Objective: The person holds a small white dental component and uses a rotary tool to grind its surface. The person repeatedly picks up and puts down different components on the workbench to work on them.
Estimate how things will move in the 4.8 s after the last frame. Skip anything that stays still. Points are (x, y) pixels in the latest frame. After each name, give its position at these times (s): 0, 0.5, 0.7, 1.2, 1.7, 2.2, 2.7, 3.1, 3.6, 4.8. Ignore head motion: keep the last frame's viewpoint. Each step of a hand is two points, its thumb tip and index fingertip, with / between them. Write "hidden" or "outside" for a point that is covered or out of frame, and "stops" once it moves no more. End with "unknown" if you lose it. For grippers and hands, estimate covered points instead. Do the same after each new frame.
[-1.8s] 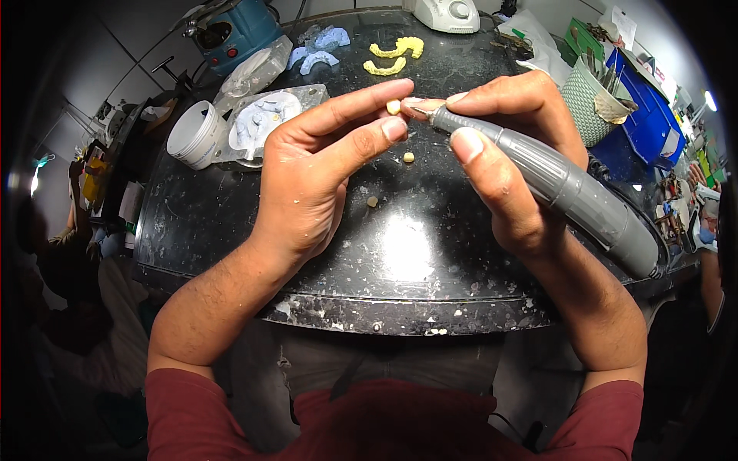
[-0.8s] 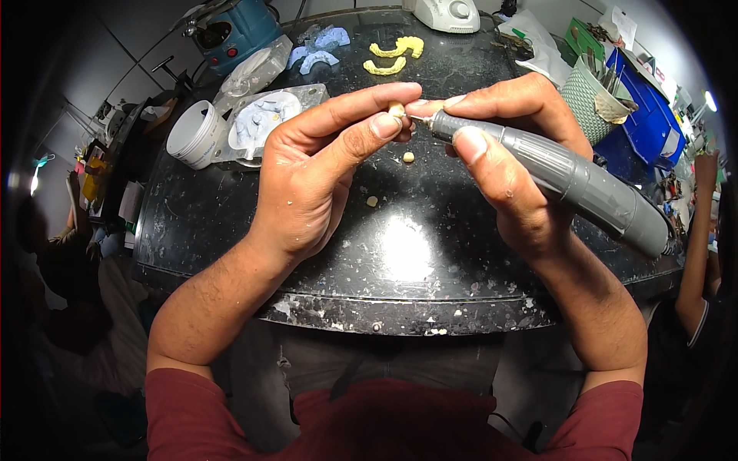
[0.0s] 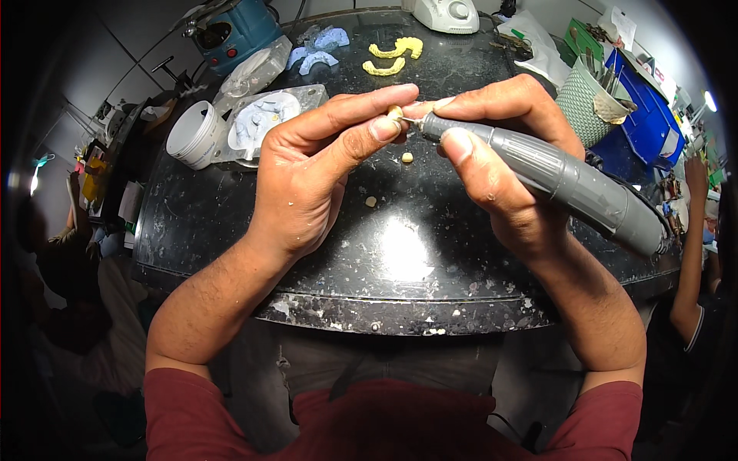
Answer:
gray rotary handpiece: (548, 172) (553, 173) (553, 173) (554, 173) (545, 171) (548, 169) (557, 174) (544, 170) (552, 182) (560, 185)
left hand: (383, 128)/(404, 94) (382, 127)/(403, 95) (382, 127)/(404, 95) (380, 125)/(401, 94) (383, 125)/(405, 93) (384, 127)/(405, 91) (381, 123)/(400, 88) (383, 123)/(402, 87) (365, 118)/(407, 85) (381, 141)/(399, 96)
right hand: (455, 143)/(451, 115) (466, 147)/(460, 113) (467, 148)/(462, 114) (467, 146)/(461, 112) (457, 144)/(451, 113) (466, 145)/(459, 115) (476, 149)/(470, 111) (463, 144)/(454, 110) (472, 159)/(465, 112) (483, 159)/(478, 117)

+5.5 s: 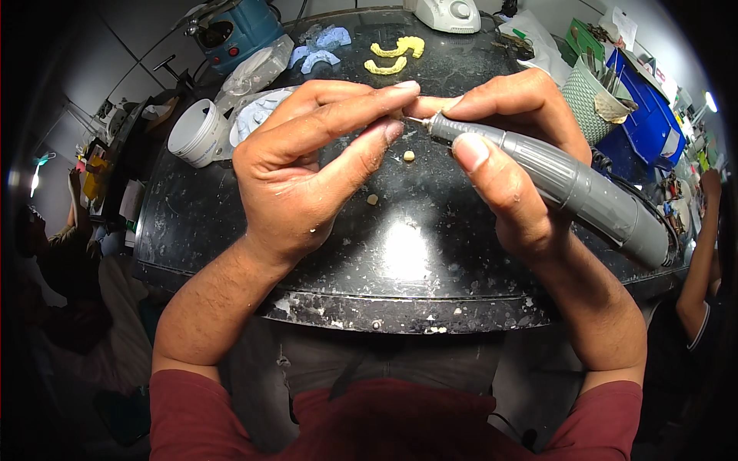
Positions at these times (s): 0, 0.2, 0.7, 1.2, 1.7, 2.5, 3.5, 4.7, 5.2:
gray rotary handpiece: (555, 177) (568, 171) (553, 191) (546, 189) (544, 190) (554, 192) (558, 184) (539, 122) (544, 131)
small white artificial tooth: (397, 114) (395, 109) (390, 116) (391, 105) (388, 99) (389, 101) (387, 96) hidden hidden
left hand: (380, 136)/(402, 97) (384, 135)/(395, 94) (393, 136)/(385, 100) (374, 119)/(382, 88) (362, 112)/(382, 82) (351, 102)/(389, 85) (379, 114)/(381, 81) (276, 119)/(271, 109) (323, 63)/(331, 63)
right hand: (478, 151)/(467, 111) (492, 142)/(480, 104) (465, 159)/(462, 117) (458, 155)/(459, 118) (459, 156)/(464, 105) (468, 155)/(469, 107) (473, 146)/(468, 103) (453, 90)/(458, 86) (457, 96)/(460, 86)

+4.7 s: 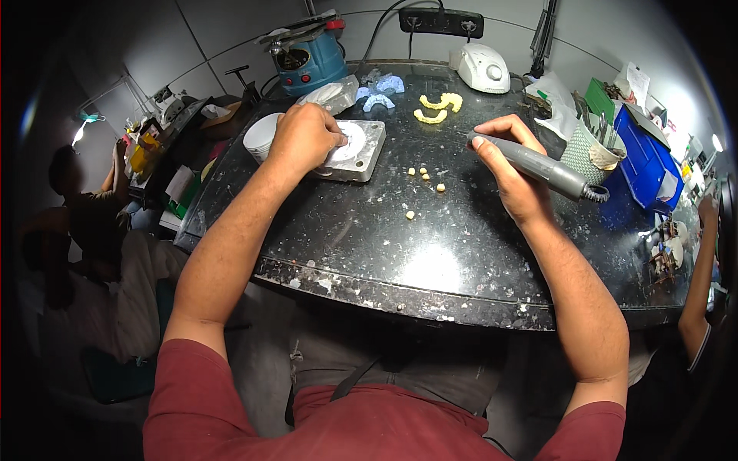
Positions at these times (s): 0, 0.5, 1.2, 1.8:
gray rotary handpiece: (537, 166) (538, 172) (524, 194) (524, 195)
left hand: (338, 144)/(335, 135) (389, 108)/(394, 109) (422, 160)/(426, 136) (423, 155)/(432, 145)
right hand: (476, 140)/(481, 138) (478, 144)/(482, 138) (477, 177)/(478, 151) (474, 177)/(476, 149)

